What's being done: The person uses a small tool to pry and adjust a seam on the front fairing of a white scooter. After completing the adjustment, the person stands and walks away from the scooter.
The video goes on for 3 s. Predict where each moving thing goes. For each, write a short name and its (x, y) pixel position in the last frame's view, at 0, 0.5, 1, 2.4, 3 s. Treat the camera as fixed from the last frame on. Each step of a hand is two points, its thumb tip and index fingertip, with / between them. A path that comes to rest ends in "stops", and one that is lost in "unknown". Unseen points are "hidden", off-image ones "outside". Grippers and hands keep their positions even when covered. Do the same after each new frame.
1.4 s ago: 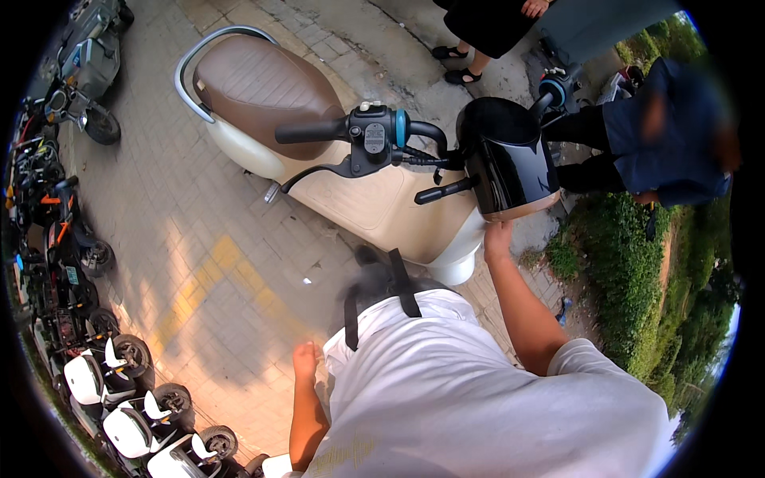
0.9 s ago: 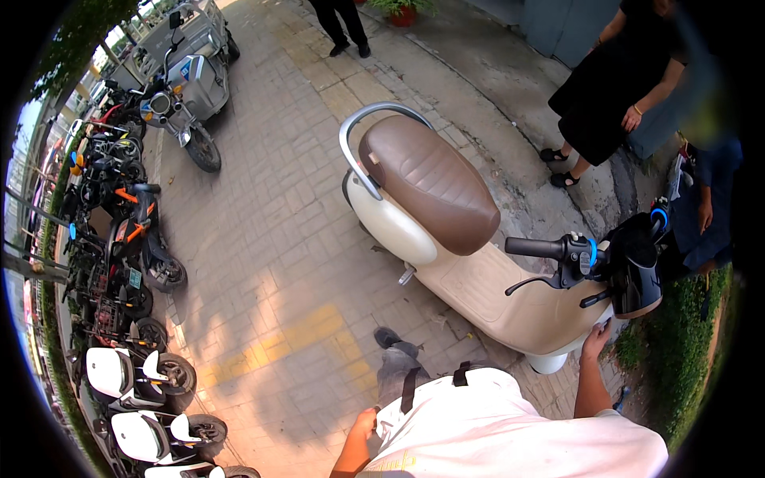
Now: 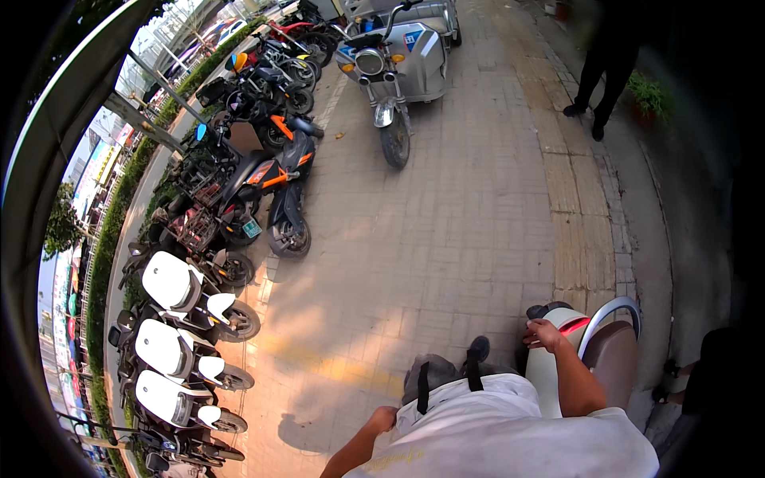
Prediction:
left hand: (401, 417)/(400, 418) (422, 289)/(426, 294) (413, 112)/(416, 118) (403, 6)/(408, 8) (407, 12)/(407, 15)
right hand: (525, 328)/(522, 333) (519, 228)/(514, 236) (529, 224)/(526, 231) (497, 28)/(499, 31) (436, 19)/(437, 18)

